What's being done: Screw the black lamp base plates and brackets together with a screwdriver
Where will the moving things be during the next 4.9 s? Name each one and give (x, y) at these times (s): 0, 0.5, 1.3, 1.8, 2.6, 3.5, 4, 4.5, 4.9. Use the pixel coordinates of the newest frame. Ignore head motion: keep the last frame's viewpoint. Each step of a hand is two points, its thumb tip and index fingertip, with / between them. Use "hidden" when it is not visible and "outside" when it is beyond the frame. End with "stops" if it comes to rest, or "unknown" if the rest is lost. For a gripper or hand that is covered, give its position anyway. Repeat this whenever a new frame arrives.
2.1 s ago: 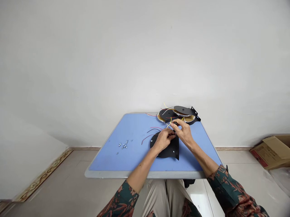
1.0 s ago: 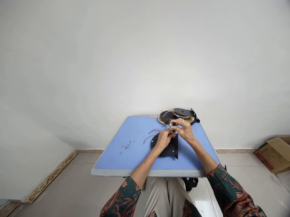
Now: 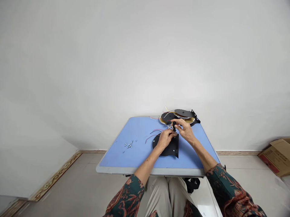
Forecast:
black-handled screwdriver: (174, 126) (174, 126) (175, 127) (176, 125) (177, 130) (178, 133) (202, 139) (198, 146) (198, 149)
left hand: (175, 134)/(175, 136) (177, 133)/(174, 137) (175, 135)/(176, 136) (176, 136)/(176, 136) (180, 140)/(178, 138) (182, 143)/(179, 139) (180, 142)/(181, 142) (135, 145)/(139, 143) (134, 146)/(138, 143)
right hand: (175, 126)/(171, 122) (174, 126)/(171, 120) (176, 127)/(170, 122) (177, 124)/(173, 119) (177, 129)/(174, 124) (177, 131)/(174, 128) (206, 136)/(209, 132) (203, 143)/(204, 139) (203, 145)/(203, 139)

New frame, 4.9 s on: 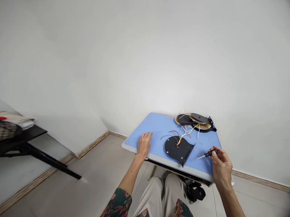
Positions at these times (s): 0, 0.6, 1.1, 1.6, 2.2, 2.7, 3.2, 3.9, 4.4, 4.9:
black-handled screwdriver: (208, 154) (207, 153) (189, 150) (190, 150) (187, 150) (185, 148) stops
left hand: (150, 137)/(153, 135) (162, 146)/(166, 143) (177, 157)/(182, 155) (178, 156)/(183, 156) (177, 157)/(183, 157) (180, 155)/(185, 154) (184, 158)/(184, 158) stops
right hand: (213, 151)/(215, 147) (214, 150)/(217, 147) (191, 149)/(191, 144) (192, 149)/(192, 144) (188, 149)/(187, 144) (186, 148)/(182, 141) (184, 145)/(181, 141) stops

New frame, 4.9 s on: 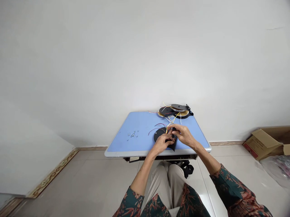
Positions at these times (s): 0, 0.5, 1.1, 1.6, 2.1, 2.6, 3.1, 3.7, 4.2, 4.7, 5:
black-handled screwdriver: (173, 132) (173, 132) (176, 130) (173, 113) (168, 118) (170, 118) (170, 118) (169, 118) stops
left hand: (173, 143)/(174, 143) (173, 144)/(173, 144) (174, 143)/(173, 142) (141, 129)/(142, 129) (140, 129)/(142, 127) (166, 129)/(168, 127) (166, 129)/(168, 127) (165, 130)/(168, 126) (167, 128)/(169, 126) (168, 125)/(169, 127) (168, 125)/(169, 128)
right hand: (173, 131)/(167, 128) (173, 131)/(169, 126) (175, 129)/(175, 124) (172, 113)/(172, 110) (167, 116)/(166, 114) (168, 116)/(167, 113) (168, 116)/(167, 114) (169, 117)/(165, 114) (166, 119)/(163, 114) (167, 117)/(165, 112) (167, 117)/(164, 114)

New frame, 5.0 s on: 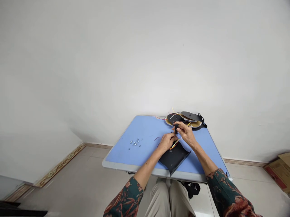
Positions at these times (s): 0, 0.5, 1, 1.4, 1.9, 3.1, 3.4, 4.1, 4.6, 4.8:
black-handled screwdriver: (176, 130) (178, 129) (178, 129) (177, 130) (184, 125) (179, 129) (178, 129) (176, 130) (178, 127) (175, 128)
left hand: (176, 138)/(177, 140) (176, 137)/(178, 140) (176, 139)/(178, 140) (176, 139)/(177, 141) (178, 137)/(177, 138) (132, 135)/(135, 131) (121, 133)/(122, 127) (169, 149)/(166, 137) (169, 135)/(173, 133) (169, 137)/(174, 134)
right hand: (176, 128)/(173, 125) (178, 128)/(175, 123) (178, 130)/(174, 122) (175, 130)/(174, 122) (184, 125)/(185, 118) (178, 128)/(178, 122) (178, 128)/(178, 122) (176, 129)/(176, 123) (178, 126)/(177, 121) (175, 127)/(174, 121)

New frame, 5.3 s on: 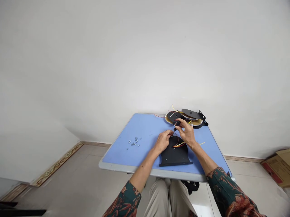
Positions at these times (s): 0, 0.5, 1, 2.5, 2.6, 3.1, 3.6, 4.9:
right hand: (177, 126)/(175, 120) (175, 126)/(171, 119) (173, 126)/(168, 119) (171, 125)/(169, 120) (173, 125)/(168, 121) (172, 125)/(168, 122) (173, 124)/(169, 119) (174, 125)/(169, 119)

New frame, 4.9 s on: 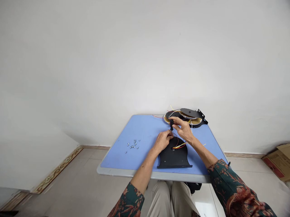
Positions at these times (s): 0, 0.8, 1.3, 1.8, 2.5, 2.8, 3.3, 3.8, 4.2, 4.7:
black lamp base plate with wires: (174, 154) (174, 154) (173, 154) (173, 154) (174, 155) (174, 155) (177, 158) (177, 157) (181, 155) (182, 157)
black-handled screwdriver: (171, 125) (181, 119) (179, 121) (166, 132) (165, 133) (165, 133) (167, 132) (168, 130) stops
left hand: (172, 137)/(173, 138) (174, 135)/(172, 134) (144, 137)/(142, 138) (150, 144)/(151, 141) (162, 149)/(162, 145) (163, 149)/(162, 144) (169, 142)/(170, 141) (172, 145)/(170, 140) (173, 144)/(172, 139) (182, 172)/(186, 164)
right hand: (173, 126)/(168, 119) (180, 118)/(182, 112) (178, 119)/(179, 113) (165, 132)/(164, 125) (164, 133)/(162, 126) (164, 133)/(161, 128) (166, 133)/(160, 128) (165, 131)/(165, 124) stops

